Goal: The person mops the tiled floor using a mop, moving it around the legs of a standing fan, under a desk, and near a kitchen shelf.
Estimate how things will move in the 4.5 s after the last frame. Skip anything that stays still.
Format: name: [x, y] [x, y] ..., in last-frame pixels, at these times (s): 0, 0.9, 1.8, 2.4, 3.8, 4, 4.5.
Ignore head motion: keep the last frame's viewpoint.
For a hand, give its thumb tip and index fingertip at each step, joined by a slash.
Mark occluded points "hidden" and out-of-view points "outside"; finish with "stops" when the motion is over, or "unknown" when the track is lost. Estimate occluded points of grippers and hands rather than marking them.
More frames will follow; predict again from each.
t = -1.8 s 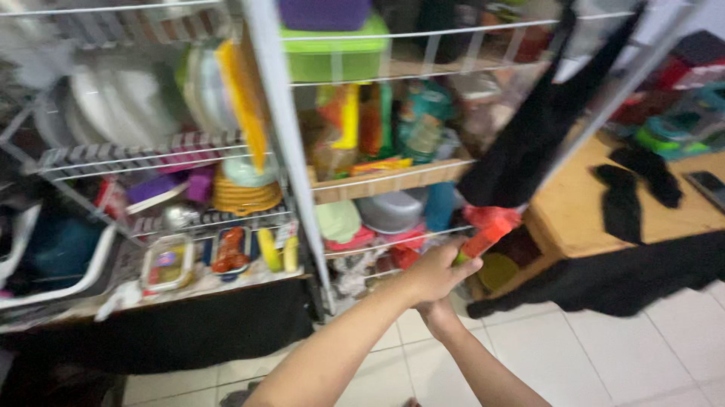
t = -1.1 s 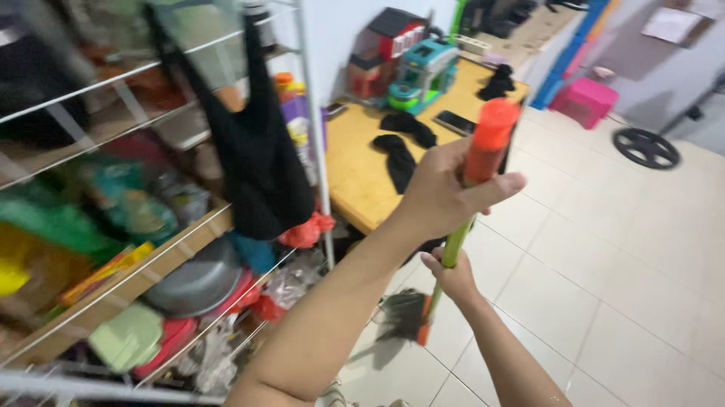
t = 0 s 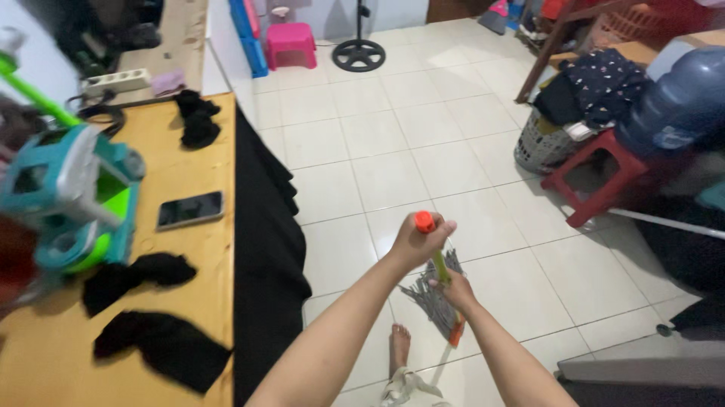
string mop with green handle and orange cap: [443, 275] [483, 156] [476, 78] outside outside outside outside
left hand: [453, 224]/[442, 241] [524, 70]/[507, 87] outside/[496, 9] outside outside outside outside
right hand: [430, 281]/[436, 272] [465, 153]/[472, 160] [465, 95]/[472, 100] [469, 14]/[469, 15] outside outside outside

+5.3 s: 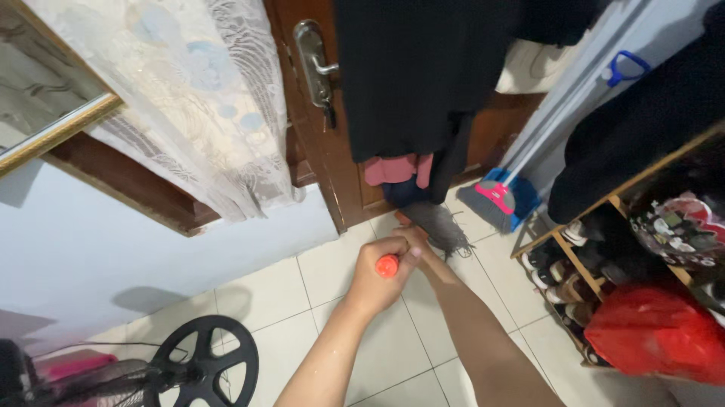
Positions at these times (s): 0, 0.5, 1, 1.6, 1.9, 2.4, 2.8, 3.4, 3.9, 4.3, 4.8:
string mop with green handle and orange cap: [410, 235] [449, 260] [325, 273] [187, 329] [256, 294] [476, 265] [489, 275] [533, 330] [537, 356] [572, 366] outside
left hand: [414, 250]/[402, 262] [435, 282]/[418, 289] [291, 283]/[281, 301] [180, 308]/[172, 340] [272, 266]/[255, 301] [495, 289]/[479, 296] [543, 297]/[509, 304] [562, 381]/[534, 370] [579, 383]/[558, 383] [649, 395]/[603, 377] outside
right hand: [391, 237]/[393, 238] [432, 256]/[434, 260] [315, 271]/[319, 271] [176, 330]/[175, 334] [255, 309]/[255, 286] [452, 266]/[455, 261] [464, 279]/[466, 271] [527, 316]/[514, 311] [505, 320]/[504, 316] [544, 346]/[543, 341] outside

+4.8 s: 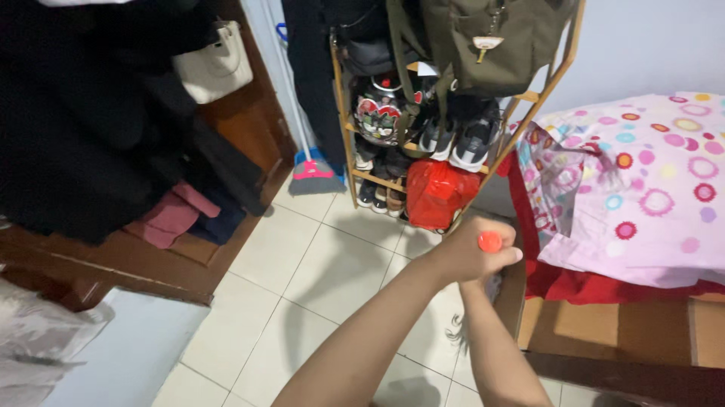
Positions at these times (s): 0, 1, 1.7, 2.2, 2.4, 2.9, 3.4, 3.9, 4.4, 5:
string mop with green handle and orange cap: [481, 258] [355, 293] outside outside [231, 322] [275, 284] [209, 393] outside outside [397, 352]
left hand: [515, 256]/[492, 257] [323, 304]/[307, 324] outside outside [239, 366]/[232, 371] [266, 334]/[256, 355] outside outside outside outside
right hand: [494, 245]/[503, 247] [343, 282]/[347, 280] outside [156, 399]/[162, 401] [242, 301]/[248, 305] [291, 279]/[285, 274] [223, 368]/[222, 370] outside outside [394, 344]/[380, 319]

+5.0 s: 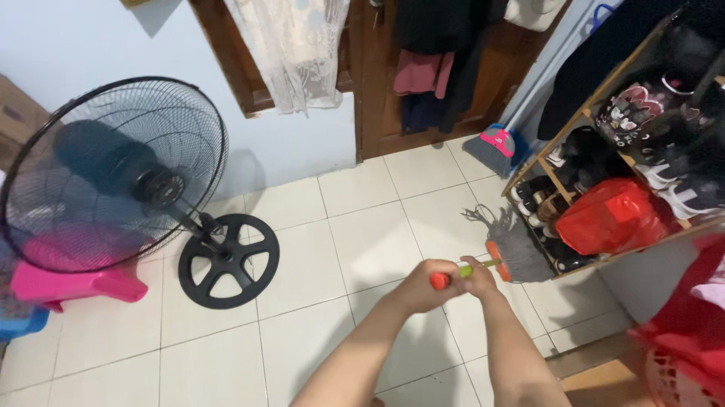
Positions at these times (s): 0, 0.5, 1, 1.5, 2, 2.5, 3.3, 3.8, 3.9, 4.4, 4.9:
string mop with green handle and orange cap: [472, 269] [335, 296] [189, 351] [322, 339] [525, 330] [479, 347] outside outside outside outside outside
left hand: [467, 289]/[452, 290] [301, 292]/[284, 312] [154, 358]/[134, 384] [374, 340]/[328, 360] [566, 369]/[547, 367] [471, 358]/[450, 366] outside outside outside outside outside
right hand: [458, 281]/[461, 259] [332, 291]/[335, 287] [171, 371]/[168, 356] [294, 313]/[291, 301] [505, 313]/[511, 310] [457, 334]/[458, 327] outside outside outside outside [33, 362]/[33, 356]

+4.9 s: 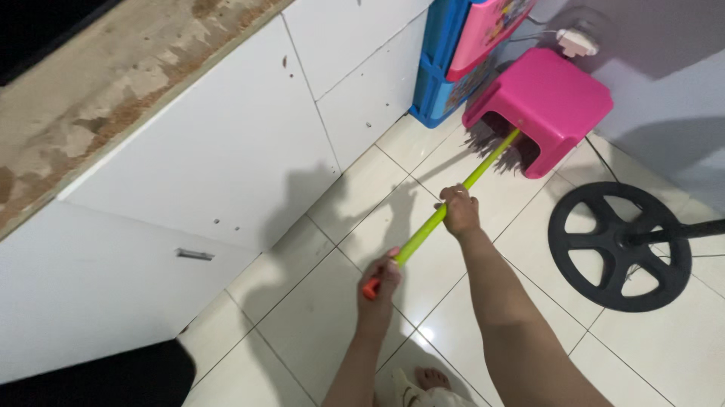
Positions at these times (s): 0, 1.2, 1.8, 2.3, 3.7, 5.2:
string mop with green handle and orange cap: [451, 203] [390, 180] outside outside [703, 141] outside
left hand: [391, 267]/[396, 261] [351, 177]/[340, 221] outside outside outside outside
right hand: [437, 207]/[443, 203] [372, 195]/[384, 192] [673, 168]/[665, 161] [695, 189]/[683, 190] [603, 157]/[600, 160] outside

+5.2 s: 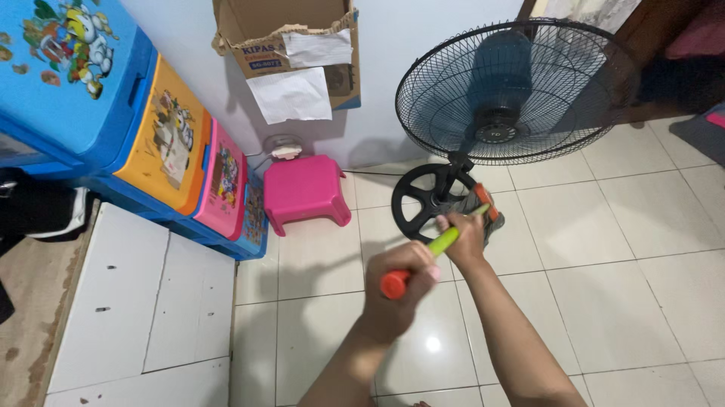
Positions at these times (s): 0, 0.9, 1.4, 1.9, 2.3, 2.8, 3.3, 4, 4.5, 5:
string mop with green handle and orange cap: [452, 235] [452, 267] [310, 323] outside outside outside outside outside outside outside
left hand: [436, 267]/[423, 278] [431, 237]/[424, 260] [252, 338]/[257, 373] outside outside outside outside outside outside outside
right hand: [437, 217]/[446, 226] [434, 268]/[437, 267] [310, 311]/[312, 312] outside outside outside outside/[230, 405] outside outside outside

